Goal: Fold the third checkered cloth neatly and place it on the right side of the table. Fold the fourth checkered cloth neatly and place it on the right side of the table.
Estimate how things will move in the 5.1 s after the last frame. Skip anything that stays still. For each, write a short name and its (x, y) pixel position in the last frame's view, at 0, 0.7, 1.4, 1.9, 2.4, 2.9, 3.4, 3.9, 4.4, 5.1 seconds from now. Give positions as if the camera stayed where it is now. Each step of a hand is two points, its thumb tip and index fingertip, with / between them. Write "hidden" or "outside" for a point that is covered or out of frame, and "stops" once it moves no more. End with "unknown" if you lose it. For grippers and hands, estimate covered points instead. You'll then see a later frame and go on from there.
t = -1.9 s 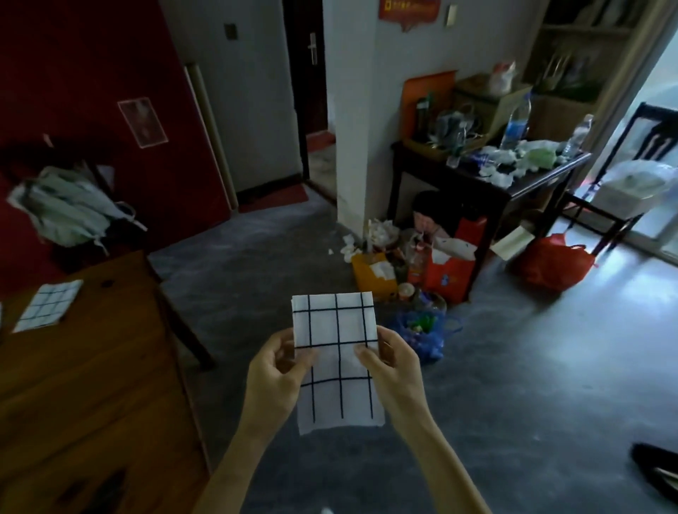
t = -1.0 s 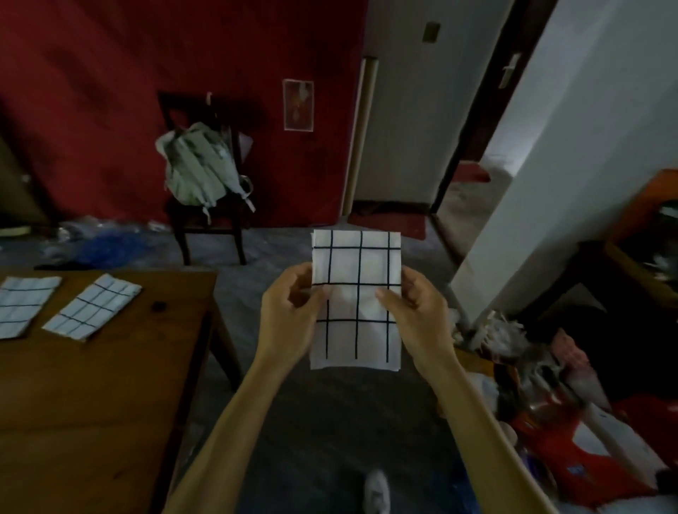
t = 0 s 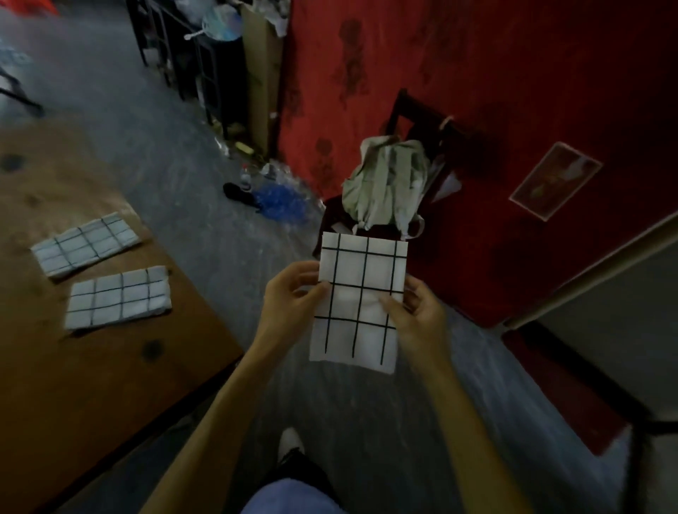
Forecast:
white checkered cloth: (358, 302) (236, 162) (115, 143) (71, 193) stops
left hand: (328, 281)/(328, 265) (214, 155)/(204, 150) (100, 148)/(89, 145) (48, 197)/(34, 206) outside outside outside outside outside outside
right hand: (380, 291)/(391, 270) (247, 142)/(245, 131) (106, 120)/(92, 118) (56, 170)/(47, 170) outside outside outside outside outside outside

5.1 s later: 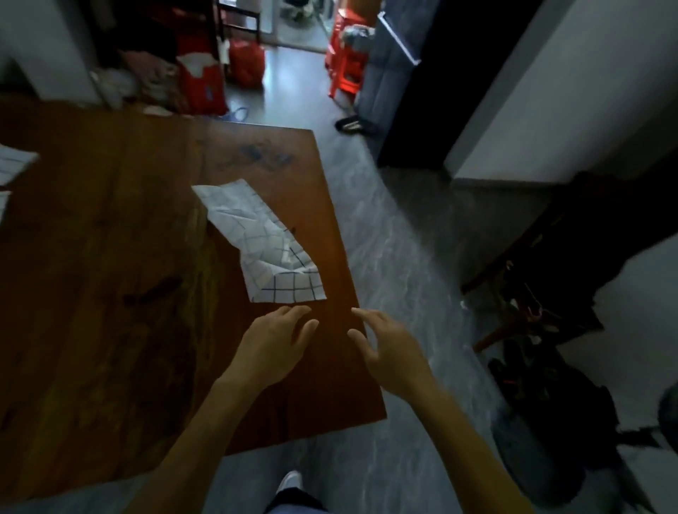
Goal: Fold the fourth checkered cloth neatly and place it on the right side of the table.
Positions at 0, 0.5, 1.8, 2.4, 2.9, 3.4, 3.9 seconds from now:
white checkered cloth: (262, 242) (262, 242) (265, 286) (257, 262) (246, 237) (163, 215) (125, 171)
left hand: (316, 321)/(311, 303) (300, 272)/(287, 260) (251, 188)/(249, 186) (256, 195)/(258, 197) (170, 211)/(174, 220) outside (60, 142)/(53, 145)
right hand: (349, 329)/(352, 305) (309, 257)/(301, 247) (258, 200)/(256, 195) (291, 168)/(262, 128) (260, 102)/(242, 100) (91, 32)/(83, 35) (156, 59)/(147, 53)

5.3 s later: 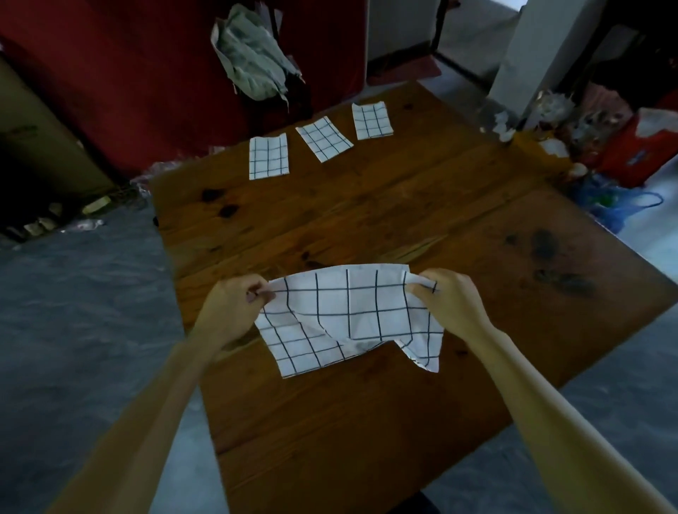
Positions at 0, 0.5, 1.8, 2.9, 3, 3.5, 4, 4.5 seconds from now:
white checkered cloth: (347, 316) (343, 301) (342, 299) (345, 310) (344, 311) (344, 324) stops
left hand: (274, 293)/(269, 298) (287, 265)/(274, 246) (297, 354)/(300, 346) (328, 360)/(337, 344) (328, 360)/(336, 347) (337, 383)/(335, 359) (328, 347)/(317, 325) (330, 347)/(316, 322)
right hand: (410, 286)/(423, 298) (387, 262)/(392, 268) (426, 319)/(430, 321) (430, 346)/(418, 341) (433, 350)/(425, 351) (371, 374)/(375, 343) (367, 359)/(364, 349) (357, 335)/(366, 309)

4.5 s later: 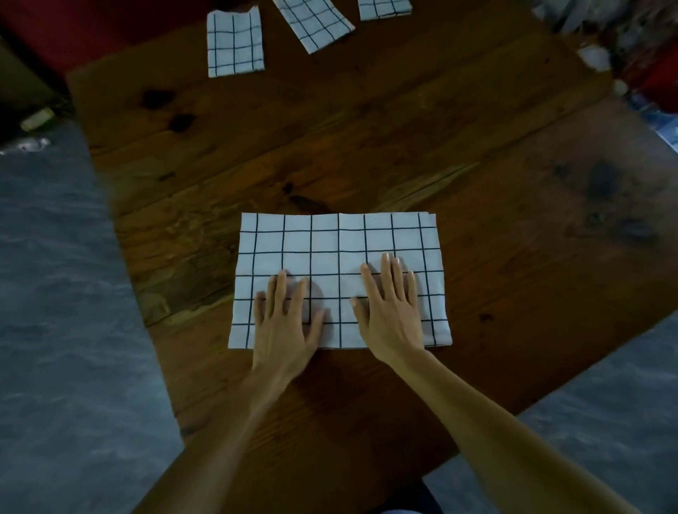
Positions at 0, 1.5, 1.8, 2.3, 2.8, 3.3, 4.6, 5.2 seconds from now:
left hand: (321, 309)/(303, 277) (335, 296)/(320, 261) (315, 308)/(290, 272) (307, 312)/(282, 274) (302, 309)/(282, 274) (302, 308)/(282, 273) (247, 335)/(216, 301) (248, 346)/(233, 314)
right hand: (356, 296)/(368, 261) (354, 296)/(369, 259) (356, 296)/(371, 259) (303, 311)/(302, 274) (391, 311)/(403, 275) (341, 315)/(346, 280) (422, 342)/(442, 301) (393, 336)/(401, 301)

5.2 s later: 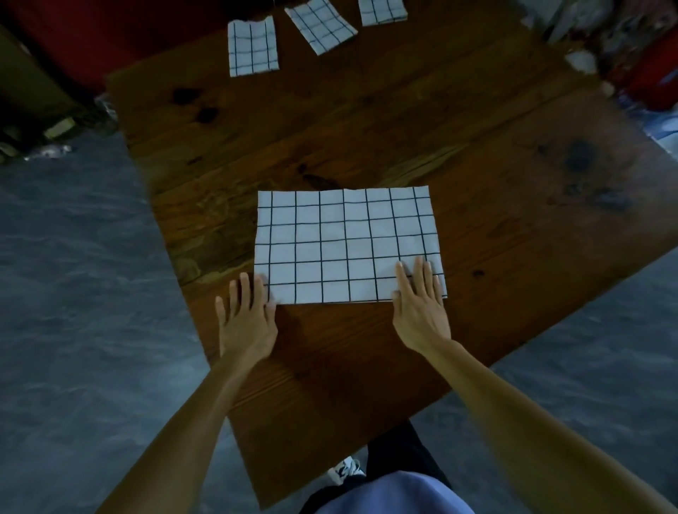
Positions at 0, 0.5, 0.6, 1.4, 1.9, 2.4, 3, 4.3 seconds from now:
white checkered cloth: (347, 245) (347, 245) (347, 245) (346, 247) (332, 259) (373, 319) (476, 201) (524, 169)
left hand: (270, 298)/(256, 273) (340, 307)/(340, 301) (337, 307)/(338, 301) (333, 298)/(337, 281) (322, 268)/(324, 252) (352, 262)/(365, 265) (415, 191)/(417, 182) (520, 65)/(533, 50)
right hand: (397, 289)/(403, 259) (374, 305)/(370, 290) (373, 305)/(370, 291) (356, 285)/(356, 273) (370, 248)/(346, 226) (439, 249)/(400, 236) outside outside

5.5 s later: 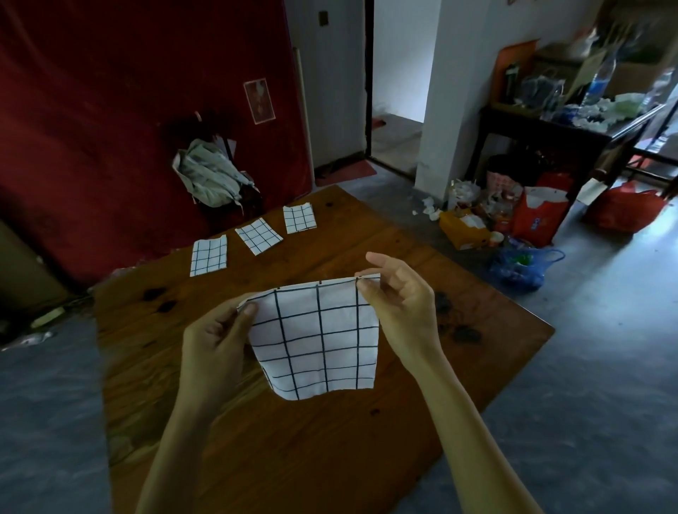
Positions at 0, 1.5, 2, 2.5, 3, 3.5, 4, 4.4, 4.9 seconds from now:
white checkered cloth: (318, 337) (337, 351) (352, 319) (341, 342) (340, 324) (299, 344) (312, 337) (278, 356) (254, 384)
left hand: (248, 308)/(266, 296) (288, 340)/(293, 332) (270, 367)/(273, 364) (305, 321)/(310, 320) (287, 337)/(280, 323) (247, 318)/(256, 314) (242, 317)/(245, 313) (216, 333)/(217, 330) (201, 342)/(203, 342)
right hand: (359, 281)/(364, 254) (326, 258)/(323, 252) (368, 245)/(364, 239) (336, 273)/(332, 266) (337, 271)/(335, 262) (343, 296)/(341, 277) (340, 285)/(342, 258) (316, 300)/(314, 278) (286, 313)/(282, 296)

